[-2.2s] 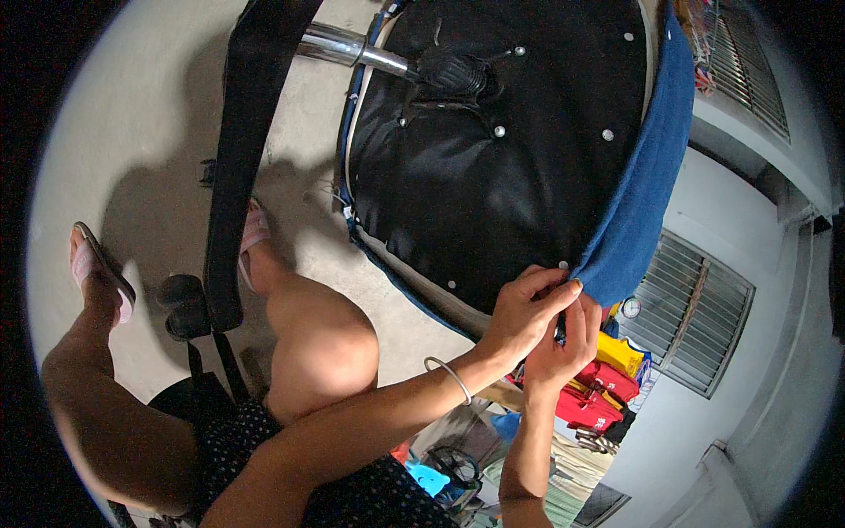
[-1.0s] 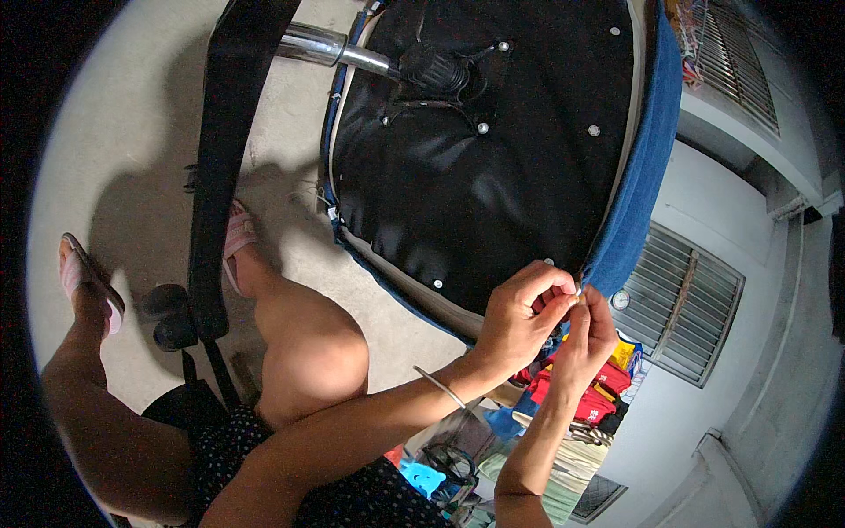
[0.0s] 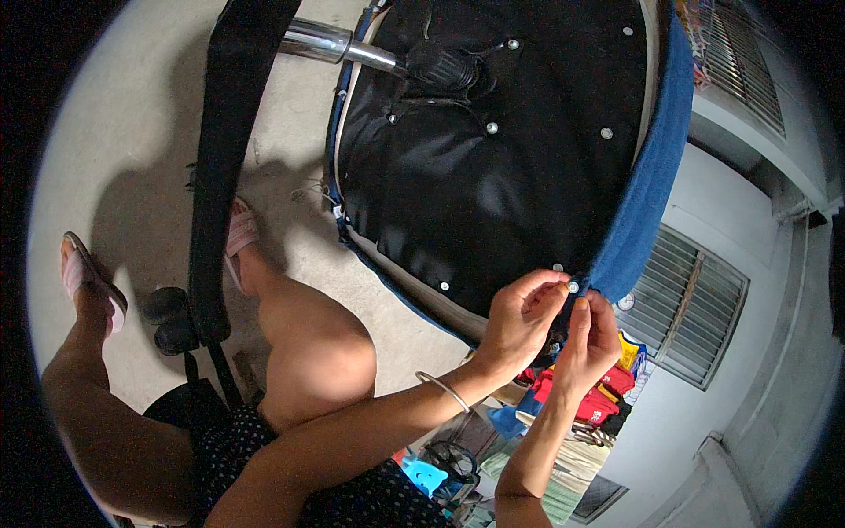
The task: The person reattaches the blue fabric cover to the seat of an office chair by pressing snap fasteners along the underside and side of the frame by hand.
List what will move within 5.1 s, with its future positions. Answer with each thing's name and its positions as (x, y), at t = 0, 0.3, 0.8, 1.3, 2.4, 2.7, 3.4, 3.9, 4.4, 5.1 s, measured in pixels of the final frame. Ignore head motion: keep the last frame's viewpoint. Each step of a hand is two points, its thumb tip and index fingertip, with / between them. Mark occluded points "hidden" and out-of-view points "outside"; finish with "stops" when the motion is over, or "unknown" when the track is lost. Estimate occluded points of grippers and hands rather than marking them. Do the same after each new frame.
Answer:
blue fabric seat cover: (647, 189) (648, 186) (650, 186) (649, 185) (650, 184) (649, 185) (648, 185) (650, 181) (649, 171) (646, 172)
left hand: (564, 292)/(568, 281) (563, 289)/(564, 286) (553, 286)/(556, 278) (560, 288)/(561, 275) (567, 292)/(567, 278) (569, 290)/(567, 278) (571, 299)/(567, 291) (576, 295)/(567, 289) (558, 296)/(555, 288) (559, 278)/(544, 280)
right hand: (581, 303)/(579, 299) (580, 302)/(578, 299) (576, 298)/(577, 295) (577, 297)/(578, 296) (584, 300)/(581, 298) (585, 301)/(581, 299) (575, 309)/(578, 292) (593, 280)/(605, 295) (575, 260)/(589, 290) (625, 268)/(633, 267)

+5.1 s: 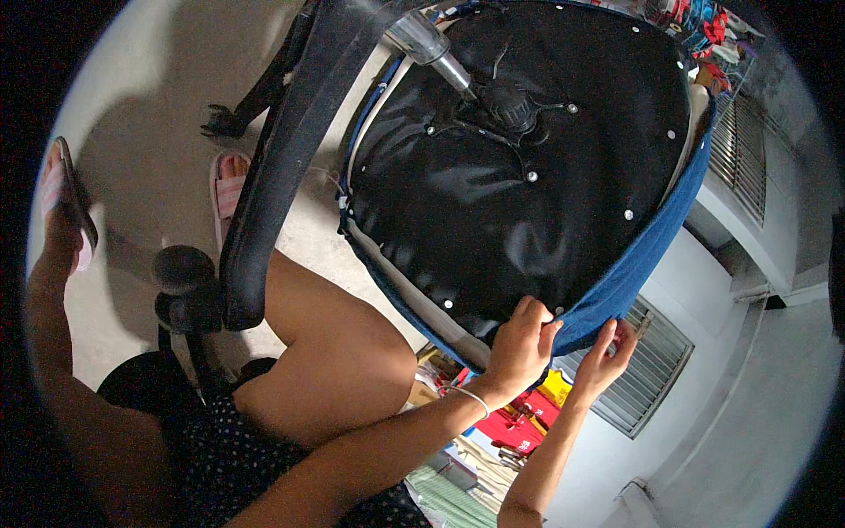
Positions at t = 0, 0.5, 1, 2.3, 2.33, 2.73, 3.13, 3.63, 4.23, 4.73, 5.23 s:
left hand: (558, 322)/(546, 321) (564, 327)/(551, 323) (567, 316)/(550, 314) (563, 325)/(554, 314) (563, 323)/(555, 314) (554, 315)/(541, 315) (548, 308)/(541, 300) (559, 324)/(563, 309) (570, 336)/(562, 320) (576, 343)/(572, 326) (561, 335)/(555, 327)
right hand: (610, 323)/(615, 323) (606, 339)/(615, 330) (623, 342)/(627, 333) (612, 321)/(603, 301) (612, 322)/(603, 301) (612, 330)/(601, 315) (610, 329)/(604, 321) (606, 331)/(602, 322) (602, 329)/(602, 321) (606, 330)/(599, 323) (604, 333)/(602, 329)

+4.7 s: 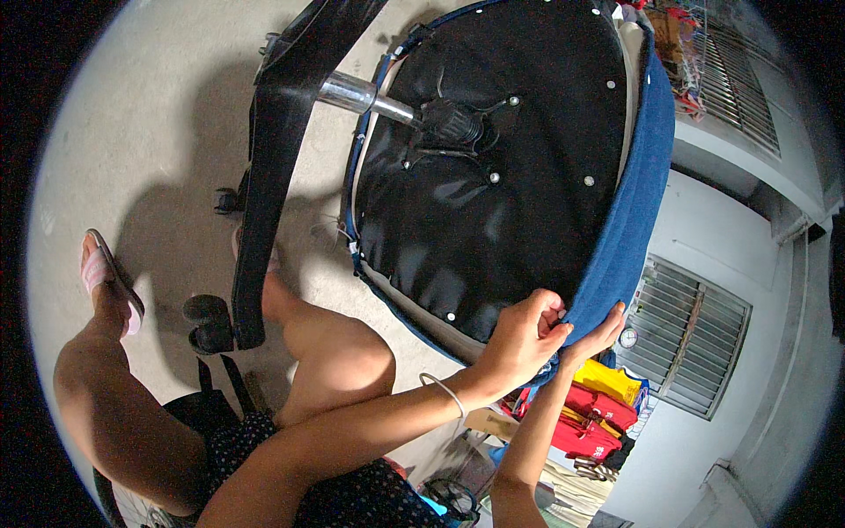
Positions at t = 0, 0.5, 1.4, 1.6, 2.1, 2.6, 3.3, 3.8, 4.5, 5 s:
office chair: (490, 169) (489, 171) (489, 171) (489, 172) (490, 170) (490, 172) (490, 166) (491, 162) (490, 149) (481, 150)
blue fabric seat cover: (631, 205) (630, 209) (625, 216) (625, 218) (627, 216) (623, 215) (631, 211) (629, 205) (612, 199) (621, 201)
left hand: (571, 324)/(560, 308) (555, 320)/(547, 313) (548, 297)/(541, 297) (549, 297)/(539, 296) (554, 295)/(538, 293) (559, 291)/(540, 292) (556, 310)/(541, 298) (555, 304)/(536, 305) (324, 186)/(321, 179) (181, 305)/(154, 266)
right hand: (619, 308)/(615, 303) (619, 311)/(621, 308) (622, 310)/(619, 304) (621, 311)/(619, 305) (618, 310)/(616, 305) (616, 310)/(616, 308) (616, 308)/(615, 304) (607, 310)/(611, 308) (603, 301)/(606, 300) (611, 297)/(614, 299)

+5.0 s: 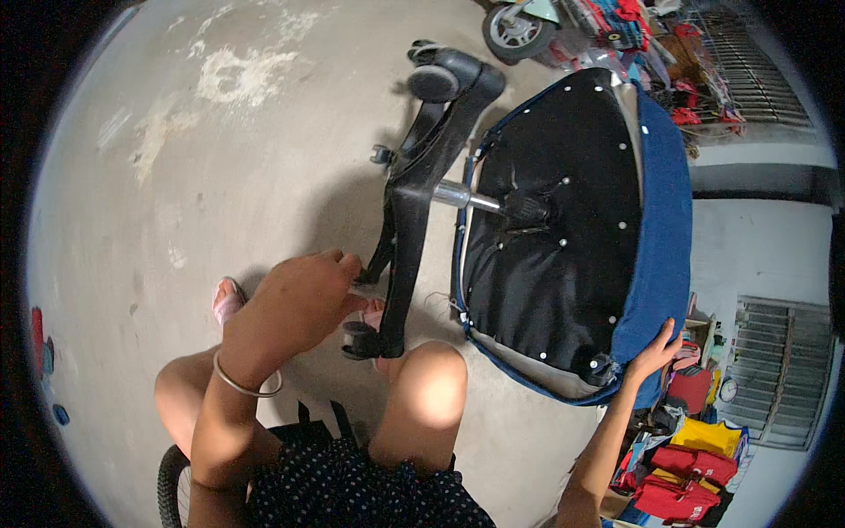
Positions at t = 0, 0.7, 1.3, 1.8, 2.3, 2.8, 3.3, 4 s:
left hand: (362, 303)/(344, 280) (311, 304)/(299, 277) (330, 312)/(315, 285) (331, 313)/(318, 288) (329, 328)/(316, 299) (328, 323)/(318, 296) (319, 334)/(311, 305) (327, 329)/(319, 301)
right hand: (672, 321)/(680, 326) (579, 321)/(582, 315) (441, 253)/(443, 246) (434, 244)/(434, 245) (448, 242)/(456, 227) (423, 249)/(433, 239) (437, 257)/(453, 248) (432, 269)/(438, 257)

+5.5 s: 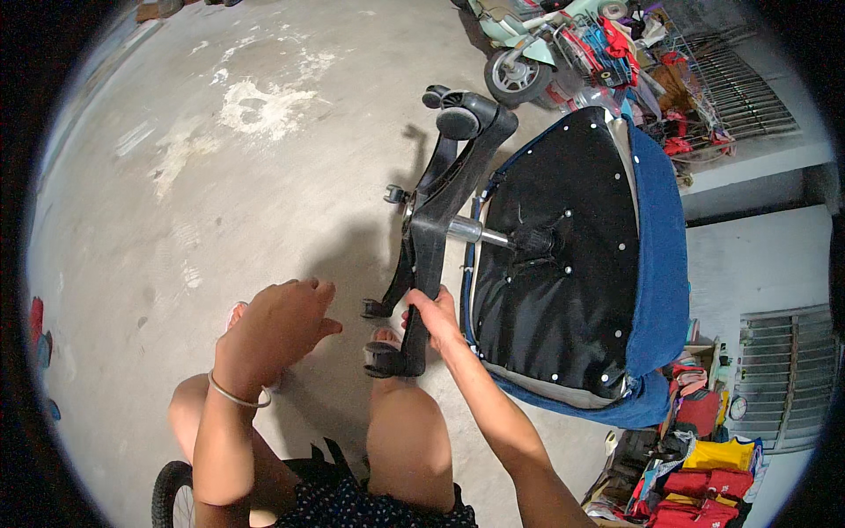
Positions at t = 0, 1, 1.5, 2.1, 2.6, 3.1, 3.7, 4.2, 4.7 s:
office chair: (554, 251) (541, 258) (535, 251) (528, 285) (537, 292) (546, 270) (543, 260) (547, 260) (539, 254)
blue fabric seat cover: (661, 257) (661, 257) (661, 257) (661, 257) (661, 257) (661, 257) (635, 254) (632, 255) (627, 241)
left hand: (334, 328)/(315, 307) (282, 298)/(271, 277) (268, 234)/(258, 222) (281, 226)/(273, 217) (314, 225)/(307, 218) (353, 197)/(347, 197) (508, 179)/(502, 185) (560, 180)/(554, 171) (555, 178)/(553, 167)
right hand: (409, 293)/(417, 289) (423, 294)/(427, 296) (436, 365)/(439, 343) (488, 453)/(495, 438) (487, 451)/(499, 447) (531, 455)/(529, 459) (585, 197)/(597, 192) (597, 186)/(588, 191) (581, 181)/(586, 204)

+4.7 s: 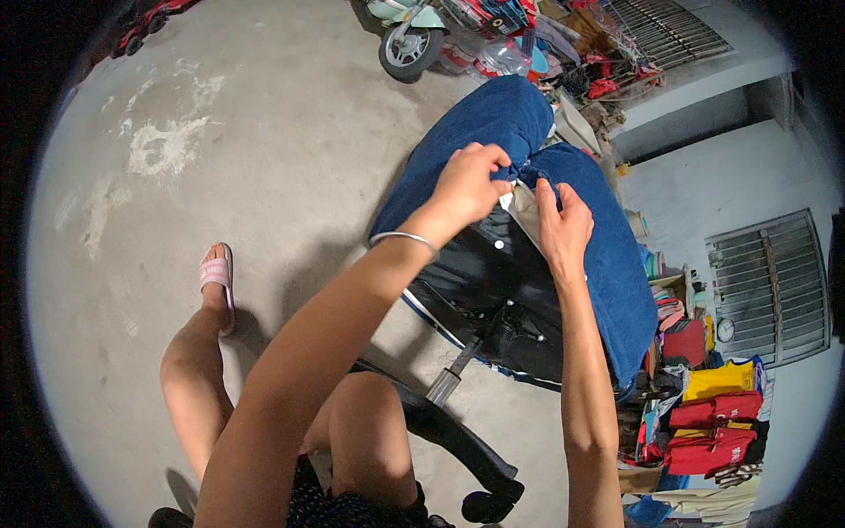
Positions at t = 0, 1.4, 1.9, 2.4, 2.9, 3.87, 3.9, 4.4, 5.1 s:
office chair: (502, 284) (500, 288) (505, 293) (509, 296) (523, 315) (542, 309) stops
blue fabric seat cover: (605, 244) (597, 263) (600, 257) (593, 224) (593, 241) (603, 249) stops
left hand: (505, 181)/(500, 166) (484, 205)/(481, 196) (466, 235)/(465, 225) (518, 238)/(512, 253) (570, 281)/(558, 284) (558, 266)/(551, 283) (559, 265)/(551, 281) (562, 293)/(569, 283) (567, 274)/(555, 275)
right hand: (541, 182)/(550, 208) (509, 241)/(517, 231) (534, 256)/(545, 236) (573, 257)/(569, 246) (587, 293)/(594, 281) (574, 309)/(588, 292) (572, 309)/(585, 292) (581, 296)/(582, 289) (586, 291)/(592, 284)

